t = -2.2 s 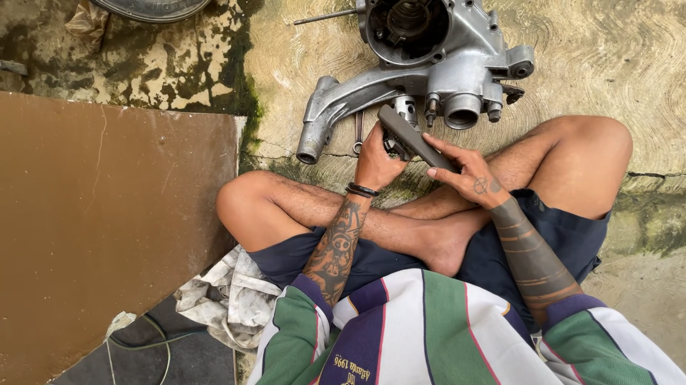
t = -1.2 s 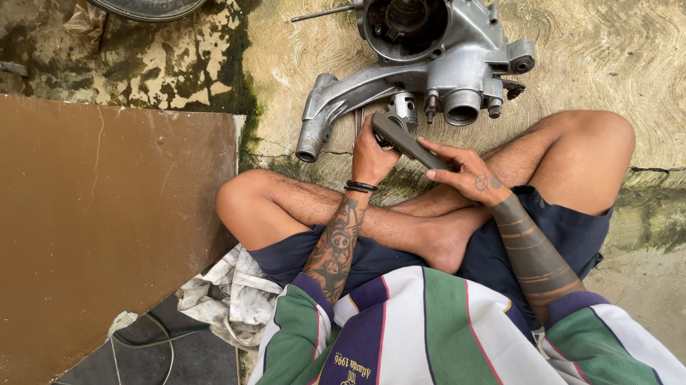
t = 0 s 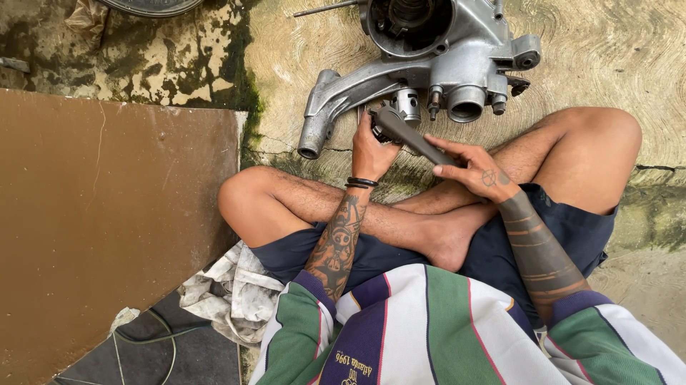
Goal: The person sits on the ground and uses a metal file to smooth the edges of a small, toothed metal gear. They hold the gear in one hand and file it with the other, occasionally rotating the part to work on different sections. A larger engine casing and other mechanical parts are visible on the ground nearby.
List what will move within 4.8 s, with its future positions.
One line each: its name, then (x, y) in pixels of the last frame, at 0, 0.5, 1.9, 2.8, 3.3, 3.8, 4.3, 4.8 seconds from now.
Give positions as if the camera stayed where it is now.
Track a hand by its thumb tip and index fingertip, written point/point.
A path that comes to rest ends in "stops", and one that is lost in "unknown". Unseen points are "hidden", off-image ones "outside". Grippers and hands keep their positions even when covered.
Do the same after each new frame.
flat dark metal file: (416, 140) (419, 140) (421, 136) (424, 126) (428, 119) stops
small toothed metal gear: (387, 125) (384, 122) (379, 121) (381, 120) (389, 120) (394, 124) (404, 131) (406, 133)
left hand: (399, 139)/(380, 115) (397, 136)/(376, 112) (392, 132)/(370, 108) (390, 133)/(367, 106) (399, 135)/(377, 105) (402, 140)/(381, 109) (412, 146)/(397, 112) (411, 151)/(400, 116)
right hand: (430, 169)/(421, 137) (430, 169)/(423, 135) (432, 162)/(429, 130) (431, 156)/(430, 123) (437, 153)/(437, 120) (438, 151)/(437, 119) stops

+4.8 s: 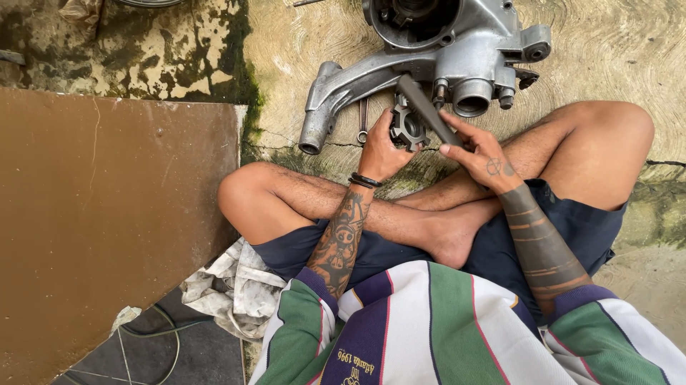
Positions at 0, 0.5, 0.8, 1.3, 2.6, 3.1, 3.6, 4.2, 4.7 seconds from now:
flat dark metal file: (429, 111) (425, 119) (422, 124) (422, 125) (417, 137) stops
small toothed metal gear: (409, 127) (409, 131) (408, 132) (407, 132) (397, 125) stops
left hand: (415, 146)/(404, 110) (416, 144)/(404, 112) (417, 142)/(405, 115) (416, 143)/(403, 115) (409, 137)/(392, 109) stops
right hand: (439, 146)/(439, 110) (438, 148)/(436, 112) (434, 152)/(431, 114) (434, 154)/(430, 117) (431, 163)/(424, 128) stops

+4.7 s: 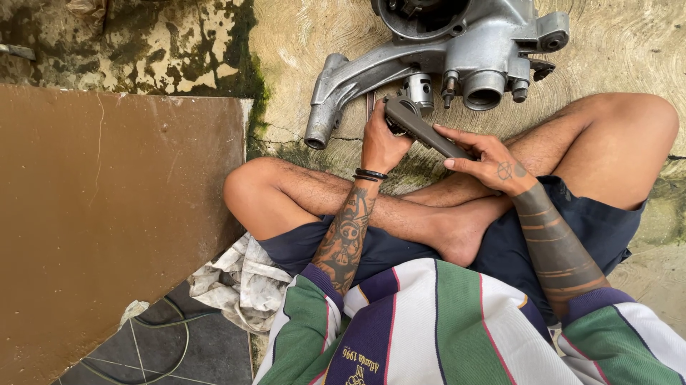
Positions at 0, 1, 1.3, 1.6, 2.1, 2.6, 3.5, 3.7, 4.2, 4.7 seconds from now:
flat dark metal file: (426, 132) (429, 127) (428, 127) (427, 129) (429, 125) (438, 114) (437, 111) (441, 104) stops
small toothed metal gear: (401, 117) (391, 110) (391, 111) (392, 110) (393, 111) (399, 111) (413, 119) (416, 120) (420, 124) (421, 125)
left hand: (414, 130)/(396, 100) (405, 121)/(384, 99) (404, 124)/(384, 101) (404, 123)/(384, 98) (407, 122)/(382, 94) (410, 127)/(387, 94) (425, 136)/(409, 99) (426, 138)/(411, 101) (424, 142)/(416, 108) (427, 142)/(417, 109)
right hand: (440, 158)/(433, 122) (441, 158)/(433, 124) (443, 158)/(435, 124) (443, 157)/(435, 122) (444, 150)/(439, 114) (450, 145)/(447, 108) (449, 141)/(448, 103) (452, 141)/(452, 104) (453, 141)/(452, 104) (454, 146)/(452, 109)

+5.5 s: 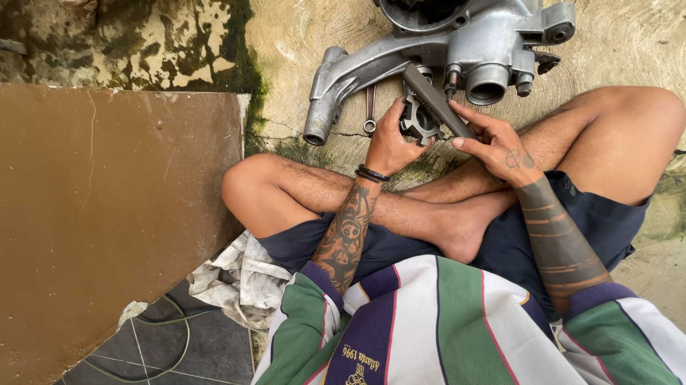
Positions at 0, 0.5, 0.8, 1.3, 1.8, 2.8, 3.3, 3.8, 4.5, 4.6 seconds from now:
right hand: (453, 136)/(452, 98) (452, 135)/(451, 97) (454, 137)/(452, 99) (454, 134)/(453, 96) (452, 135)/(453, 96) (448, 138)/(447, 97) (447, 142)/(445, 101) stops

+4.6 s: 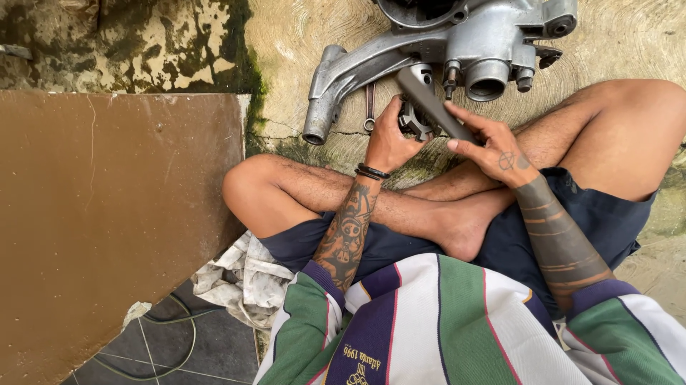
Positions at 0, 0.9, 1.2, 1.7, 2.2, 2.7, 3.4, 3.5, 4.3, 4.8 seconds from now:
flat dark metal file: (435, 109) (434, 104) (432, 107) (431, 107) (434, 103) (431, 113) (426, 129) stops
small toothed metal gear: (416, 119) (421, 121) (421, 124) (421, 125) (421, 121) (407, 111) (411, 123) (410, 122) (402, 115) (397, 115)
right hand: (445, 143)/(444, 103) (446, 139)/(444, 100) (445, 140)/(443, 100) (444, 140)/(443, 99) (446, 139)/(444, 99) (441, 147)/(438, 107) (437, 162)/(432, 122) (438, 163)/(433, 123) (442, 164)/(438, 125) (444, 160)/(436, 122)

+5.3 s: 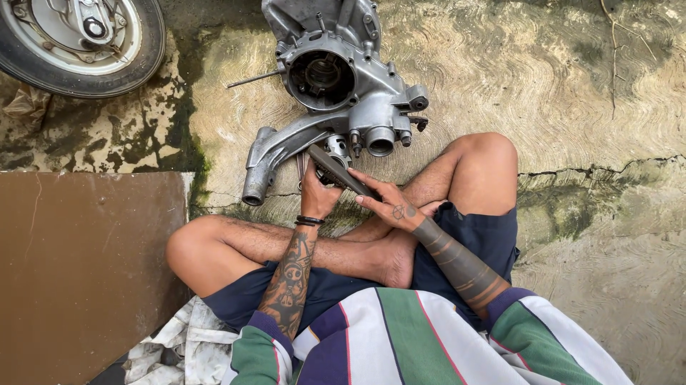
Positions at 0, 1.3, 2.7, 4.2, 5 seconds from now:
flat dark metal file: (341, 173) (346, 170) (343, 210) (344, 205) (345, 199)
small toothed metal gear: (327, 173) (336, 180) (330, 195) stops
left hand: (344, 179)/(327, 159) (349, 188)/(329, 166) (343, 216)/(325, 183) (343, 210)/(326, 177) (343, 210)/(322, 178)
right hand: (354, 197)/(345, 167) (368, 194)/(358, 170) (360, 196)/(358, 197) (361, 183)/(373, 204) (363, 177)/(376, 200)

